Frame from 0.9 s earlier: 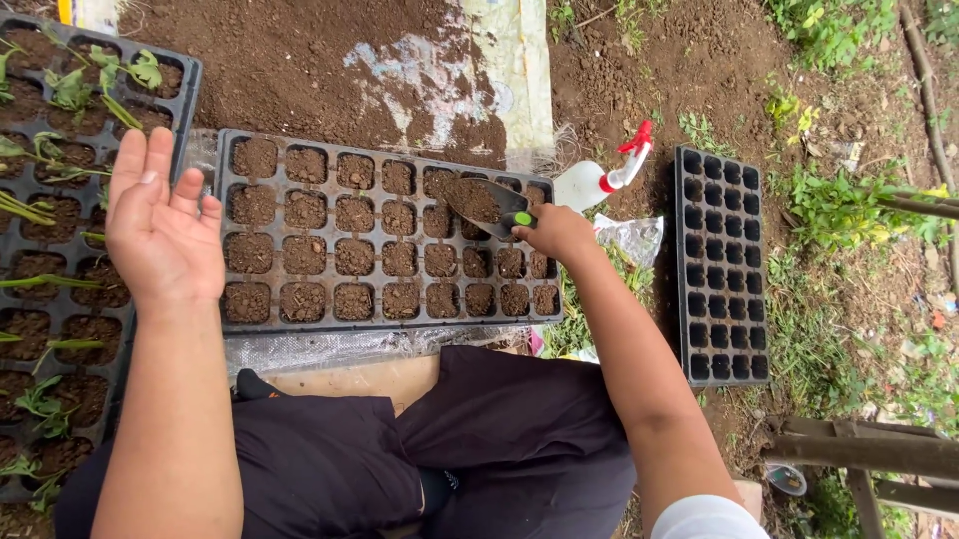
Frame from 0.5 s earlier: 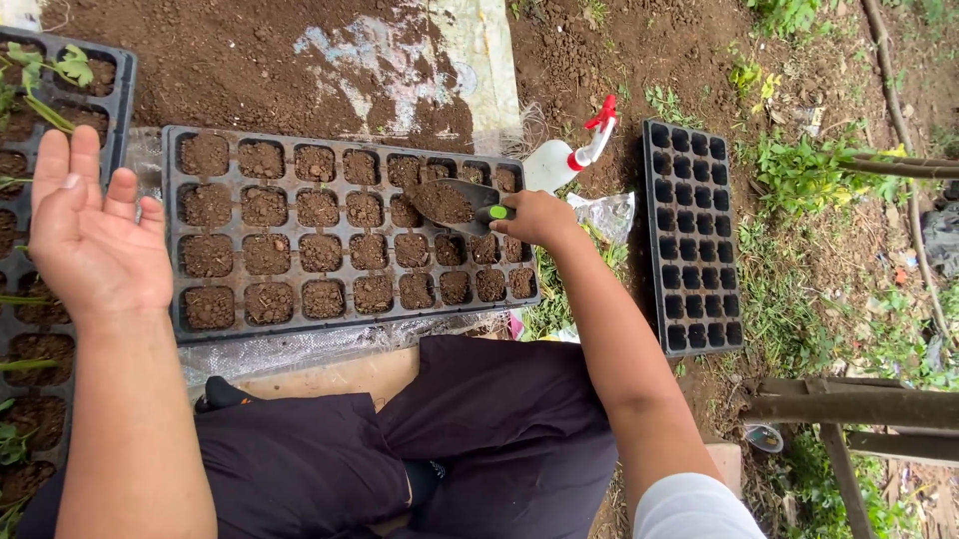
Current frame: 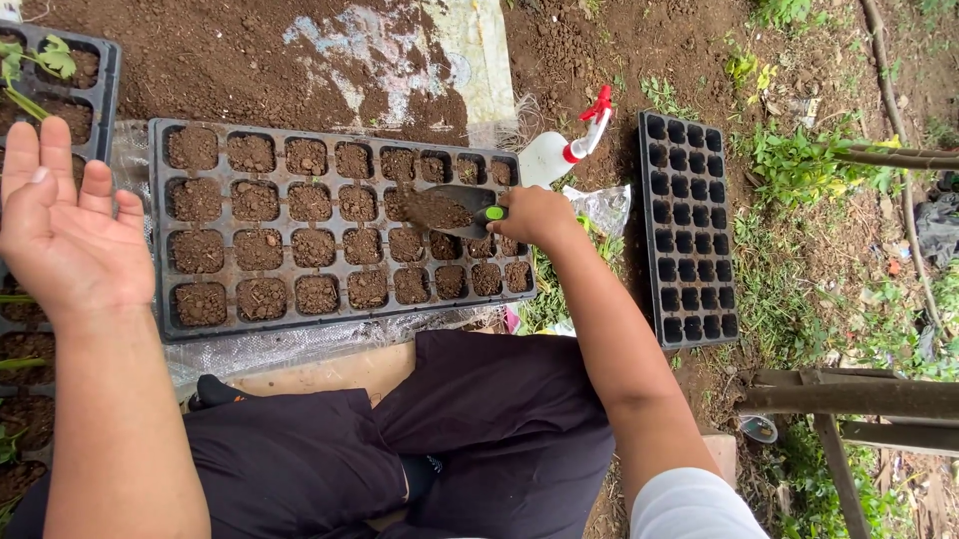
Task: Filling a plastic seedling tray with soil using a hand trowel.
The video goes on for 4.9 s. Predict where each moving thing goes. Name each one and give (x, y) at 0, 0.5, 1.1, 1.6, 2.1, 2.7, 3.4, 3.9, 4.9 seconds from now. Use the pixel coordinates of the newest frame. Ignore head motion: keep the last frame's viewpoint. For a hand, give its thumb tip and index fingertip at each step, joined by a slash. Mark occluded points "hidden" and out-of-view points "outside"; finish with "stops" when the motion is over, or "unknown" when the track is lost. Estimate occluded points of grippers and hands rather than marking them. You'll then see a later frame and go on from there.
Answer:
hand trowel with green and black handle: (466, 211) (444, 216) (406, 236) (447, 198) (456, 193) (375, 228) (416, 215) (403, 171) (298, 114)
left hand: (38, 186)/(23, 127) (43, 185)/(28, 124) (32, 188)/(17, 128) (28, 190)/(9, 128) outside outside (21, 180)/(10, 128) (24, 182)/(12, 129) (62, 176)/(48, 128)
right hand: (492, 229)/(507, 210) (475, 235)/(484, 215) (443, 250)/(456, 235) (491, 218)/(479, 187) (460, 225)/(479, 225) (380, 262)/(398, 263) (423, 252)/(446, 246) (411, 208)/(434, 189) (320, 111)/(331, 117)

